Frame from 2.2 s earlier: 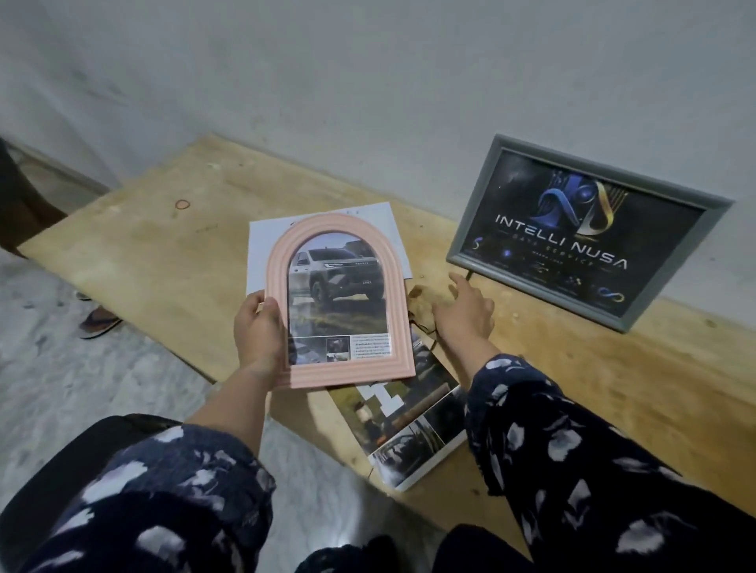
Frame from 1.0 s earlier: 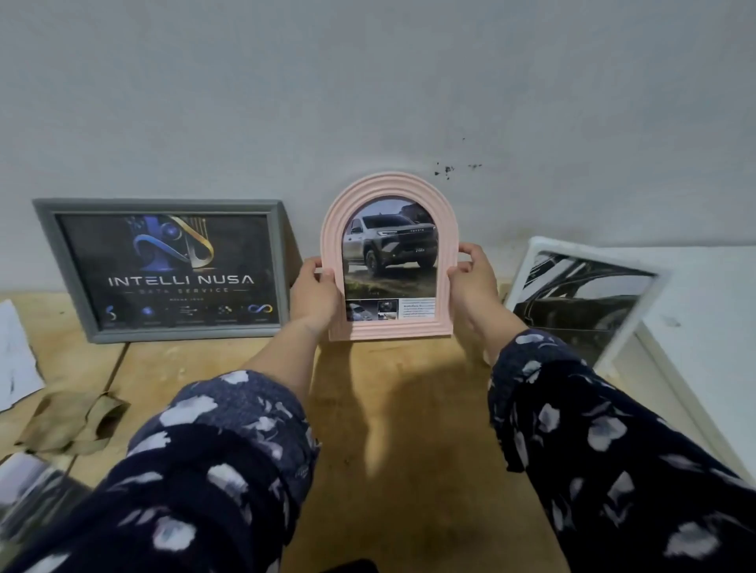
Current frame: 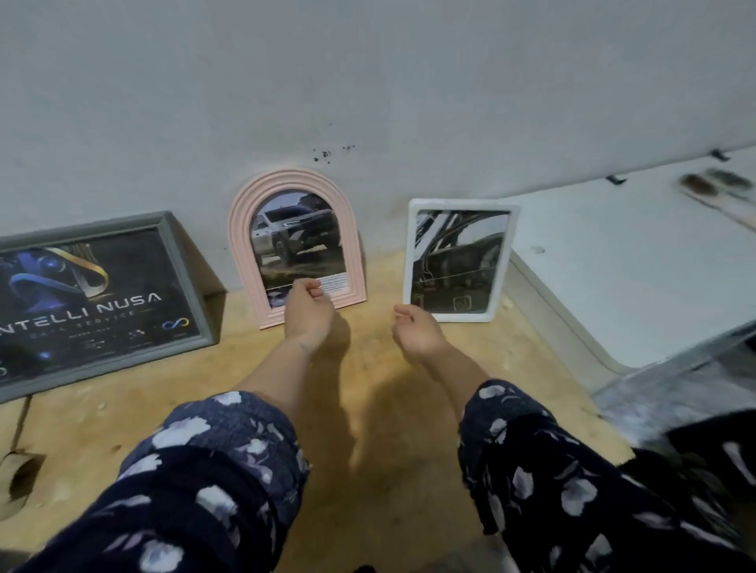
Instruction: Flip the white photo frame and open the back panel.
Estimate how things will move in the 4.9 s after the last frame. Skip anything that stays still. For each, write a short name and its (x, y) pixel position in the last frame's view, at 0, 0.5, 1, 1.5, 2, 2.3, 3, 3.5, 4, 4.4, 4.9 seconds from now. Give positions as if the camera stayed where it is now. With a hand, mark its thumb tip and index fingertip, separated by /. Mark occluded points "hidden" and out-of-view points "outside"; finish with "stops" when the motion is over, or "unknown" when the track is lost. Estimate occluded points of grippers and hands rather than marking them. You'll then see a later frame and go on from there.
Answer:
white photo frame: (458, 260) (454, 261) (440, 260) (345, 311) (295, 406) (334, 433) (329, 443) (324, 440) (316, 447) (315, 436) (324, 434)
brown back panel with stand: hidden hidden hidden hidden hidden (334, 441) (327, 451) (322, 437) (314, 443) (313, 437) (322, 431)
car photo with white patched back: (458, 261) (455, 262) (442, 261) (349, 316) hidden hidden hidden hidden hidden hidden hidden
left hand: (324, 296)/(318, 284) (422, 274)/(394, 255) (415, 258)/(390, 261) (269, 274)/(278, 276) (198, 403)/(205, 403) (236, 449)/(224, 446) (317, 515)/(241, 472) (315, 516)/(232, 471) (310, 513)/(228, 468) (313, 508)/(233, 464) (314, 509)/(235, 465)
right hand: (397, 324)/(396, 306) (510, 302)/(517, 278) (497, 273)/(489, 260) (392, 280)/(371, 271) (357, 393)/(336, 380) (379, 478)/(356, 456) (315, 448)/(311, 441) (264, 418)/(238, 411) (245, 410)/(230, 414) (245, 404)/(226, 402) (268, 393)/(248, 380)

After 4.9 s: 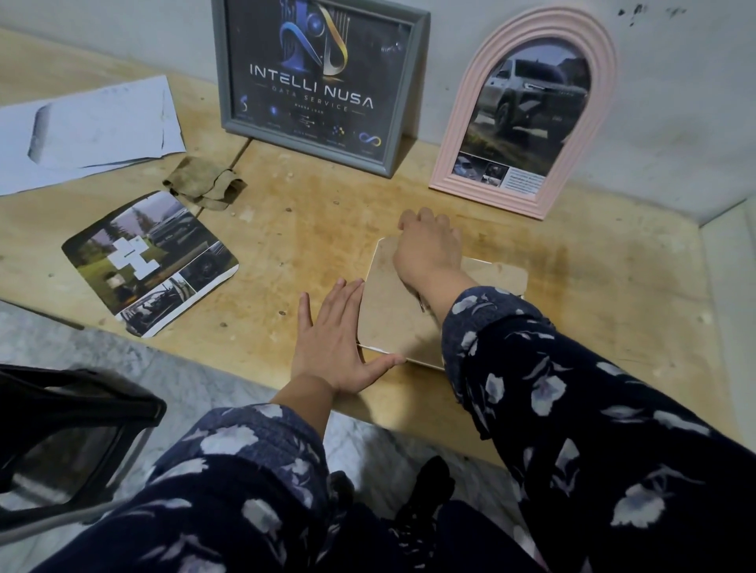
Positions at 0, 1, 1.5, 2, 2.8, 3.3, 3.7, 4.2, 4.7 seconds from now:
brown back panel with stand: (436, 304) (442, 307) (439, 305) (517, 272) (594, 313) (603, 315) stops
car photo with white patched back: hidden hidden hidden (473, 326) (473, 326) (473, 326) (450, 316) (452, 313) (420, 266)
left hand: (405, 350)/(361, 279) (407, 354)/(364, 281) (406, 356)/(363, 282) (487, 299)/(447, 260) (575, 325)/(542, 276) (439, 277)/(424, 246) (407, 282)/(382, 251) (407, 279)/(378, 247) (343, 228)/(331, 208)
right hand: (415, 241)/(402, 222) (475, 263)/(481, 232) (520, 297)/(511, 286) (597, 286)/(627, 265) (649, 341)/(657, 320) (526, 299)/(532, 279) (490, 305)/(516, 279) (496, 300)/(495, 296) (483, 258)/(514, 230)

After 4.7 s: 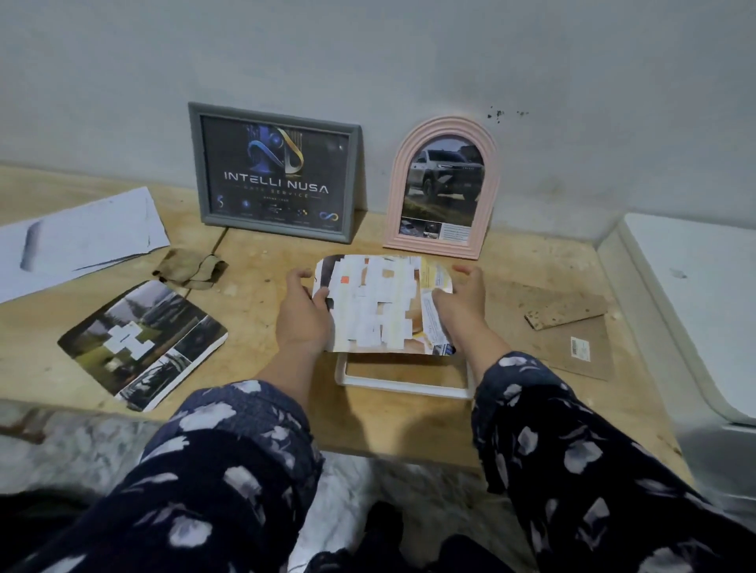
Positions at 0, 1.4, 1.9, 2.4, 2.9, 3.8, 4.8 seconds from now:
car photo with white patched back: (384, 304) (100, 248) (109, 241) stops
"Tough & Agile" car print: (143, 344) (143, 344) (143, 344) (151, 350) (190, 332) (406, 345) (416, 345)
left hand: (318, 285)/(307, 270) (24, 252)/(13, 241) (82, 299)/(82, 285) (88, 362)/(72, 345) (133, 334)/(128, 338) (360, 348)/(354, 324) (447, 333)/(445, 316)
right hand: (434, 292)/(453, 267) (134, 225)/(131, 209) (169, 273)/(162, 260) (192, 369)/(205, 335) (252, 350)/(242, 322) (460, 338)/(461, 314) (537, 355)/(536, 334)

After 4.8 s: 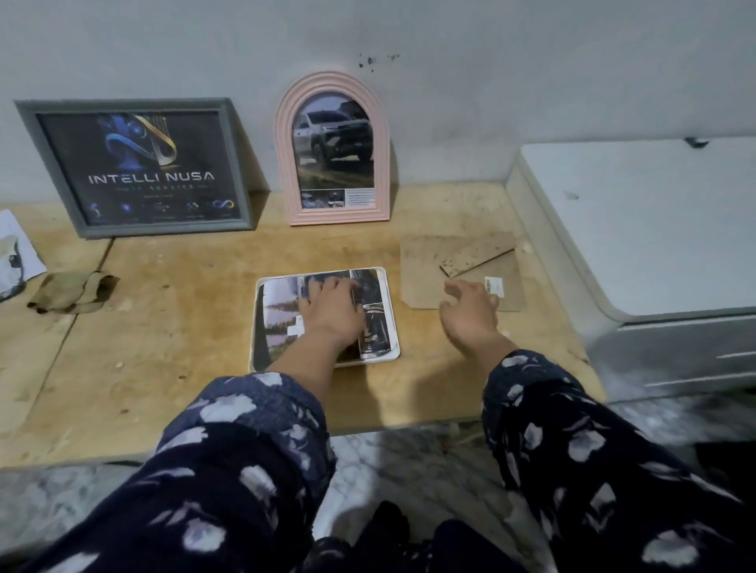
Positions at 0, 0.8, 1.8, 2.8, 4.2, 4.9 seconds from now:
brown back panel with stand: (461, 272) (453, 270) (324, 295) (328, 313) (333, 319) (334, 322)
"Tough & Agile" car print: (325, 319) (324, 335) (324, 335) hidden hidden hidden
left hand: (358, 300)/(356, 283) (423, 285)/(397, 268) (278, 331)/(246, 299) (281, 343)/(254, 318) (283, 347)/(256, 313) (331, 350)/(308, 290)
right hand: (448, 301)/(447, 281) (513, 303)/(519, 278) (401, 310)/(388, 297) (401, 334)/(399, 307) (393, 348)/(381, 288) (397, 350)/(375, 276)

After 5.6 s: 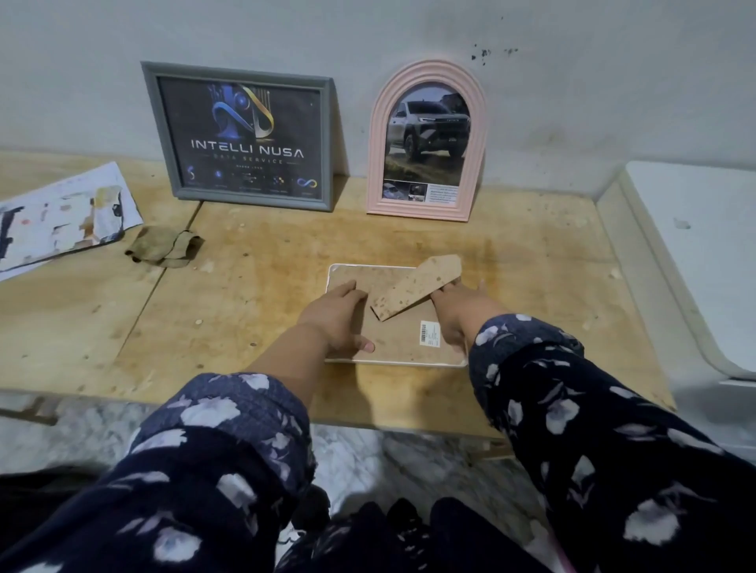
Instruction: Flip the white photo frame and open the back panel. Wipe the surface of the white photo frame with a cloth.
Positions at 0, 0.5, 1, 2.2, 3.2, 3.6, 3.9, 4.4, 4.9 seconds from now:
white photo frame: (395, 314) (395, 314) (395, 313) (313, 273) (282, 264) (282, 264) (282, 264) (282, 264) (288, 275)
"Tough & Agile" car print: hidden hidden hidden (311, 273) (285, 265) (285, 265) (285, 265) (285, 265) (289, 277)
tan cloth: (164, 246) (164, 246) (164, 246) (164, 246) (164, 246) (160, 247) (164, 247) (249, 209) (279, 211)
left hand: (373, 347)/(362, 286) (373, 343)/(342, 283) (324, 276)/(324, 277) (262, 272)/(277, 285) (176, 290)/(172, 274) (172, 294)/(171, 280) (176, 291)/(173, 276) (205, 288)/(200, 270) (281, 328)/(258, 272)
right hand: (456, 331)/(433, 287) (445, 327)/(431, 301) (423, 309)/(395, 284) (368, 284)/(349, 286) (266, 262)/(254, 251) (180, 239)/(183, 226) (181, 240)/(185, 224) (268, 202)/(254, 192) (290, 209)/(272, 186)

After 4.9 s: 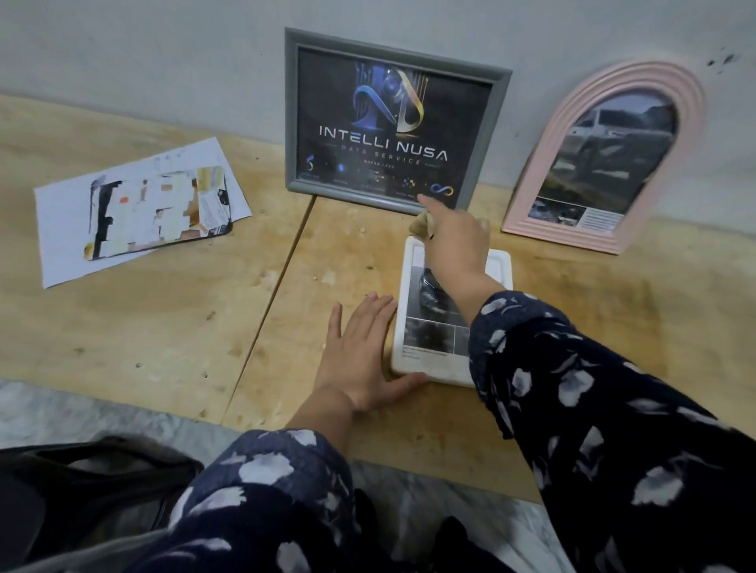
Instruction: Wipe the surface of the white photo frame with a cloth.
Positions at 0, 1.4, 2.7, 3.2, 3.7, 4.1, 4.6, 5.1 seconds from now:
tan cloth: (423, 226) (423, 348) (426, 350) (442, 280) (438, 346) (479, 272) (468, 293) (475, 355)
right hand: (436, 224)/(417, 195) (435, 350)/(413, 352) (429, 363)/(413, 353) (468, 290)/(438, 287) (442, 363)/(436, 356) (493, 286)/(464, 282) (492, 303)/(465, 297) (487, 363)/(467, 364)

